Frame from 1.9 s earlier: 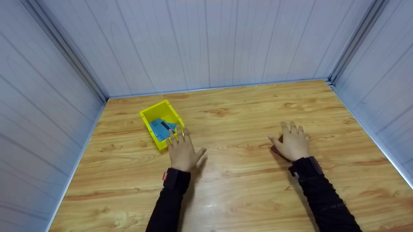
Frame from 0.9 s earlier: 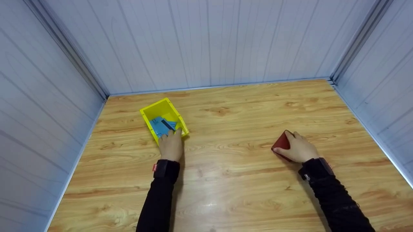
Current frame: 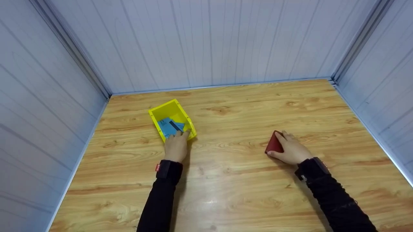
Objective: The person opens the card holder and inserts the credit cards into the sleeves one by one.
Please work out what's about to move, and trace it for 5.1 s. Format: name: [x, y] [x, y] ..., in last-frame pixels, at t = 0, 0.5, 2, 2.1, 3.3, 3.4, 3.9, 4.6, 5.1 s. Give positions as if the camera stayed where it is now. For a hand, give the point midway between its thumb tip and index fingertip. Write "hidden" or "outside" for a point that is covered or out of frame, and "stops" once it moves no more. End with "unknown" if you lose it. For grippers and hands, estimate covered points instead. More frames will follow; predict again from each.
yellow plastic bin: [172, 122] [178, 123] [199, 122] [201, 122] [218, 120] [220, 120] [226, 121] [233, 121] [235, 122]
red card holder: [278, 146] [271, 150] [250, 165] [248, 166] [244, 173] [243, 174] [241, 176] [238, 179] [237, 179]
left hand: [186, 134] [191, 136] [212, 137] [213, 137] [228, 137] [229, 137] [235, 138] [241, 138] [242, 138]
right hand: [271, 141] [263, 147] [240, 164] [239, 165] [236, 172] [235, 173] unknown

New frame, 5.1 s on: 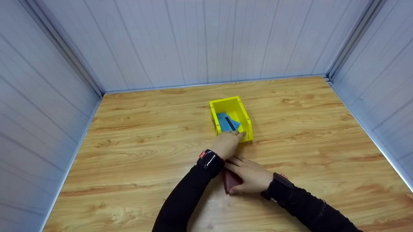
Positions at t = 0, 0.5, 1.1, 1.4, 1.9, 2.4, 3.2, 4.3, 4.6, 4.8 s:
red card holder: [234, 177] [234, 176] [235, 175] [235, 174] [235, 174] [232, 173] [227, 172] stops
left hand: [239, 136] [239, 136] [229, 162] [229, 172] [228, 174] [226, 173] [221, 173] [223, 173] [232, 178] [235, 180]
right hand: [225, 176] [223, 173] [236, 166] [236, 171] [234, 170] [232, 169] [237, 163] [247, 167] stops

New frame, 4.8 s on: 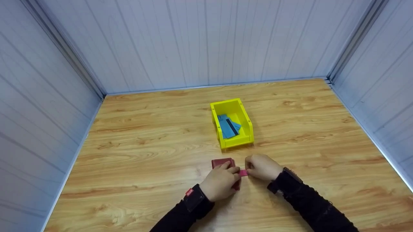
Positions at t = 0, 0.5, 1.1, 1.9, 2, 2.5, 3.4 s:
red card holder: [226, 174] [226, 174] [221, 176] [218, 175] stops
left hand: [236, 183] [235, 181] [210, 172] [201, 170] [202, 172] stops
right hand: [246, 170] [246, 170] [247, 170] [247, 170] [247, 170] [242, 162] [228, 121]

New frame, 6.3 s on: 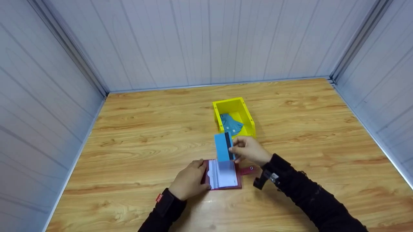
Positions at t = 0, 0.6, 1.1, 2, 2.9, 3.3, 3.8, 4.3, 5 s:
blue card with black stripe: [225, 147] [224, 162] [223, 164] [221, 167] [209, 168] [210, 171] [212, 171] [213, 173] [219, 173]
left hand: [205, 172] [206, 172] [209, 162] [211, 159] [200, 159] [202, 162] [202, 162] [204, 165] [210, 166]
right hand: [228, 148] [228, 163] [227, 165] [226, 168] [234, 169] stops

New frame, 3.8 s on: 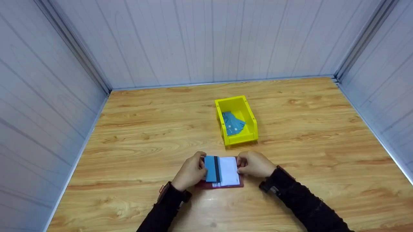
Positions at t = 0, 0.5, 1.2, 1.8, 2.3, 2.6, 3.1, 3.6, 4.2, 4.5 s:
blue card with black stripe: [213, 169] [215, 171] [220, 172] [224, 171] stops
left hand: [204, 160] [205, 163] [211, 164] [215, 165] [213, 164] [214, 166] [218, 167] [213, 168] [208, 173] [208, 173]
right hand: [236, 168] [237, 169] [236, 168] [236, 168] [237, 168] [237, 169] [237, 169] [237, 168] [236, 151] [233, 129]

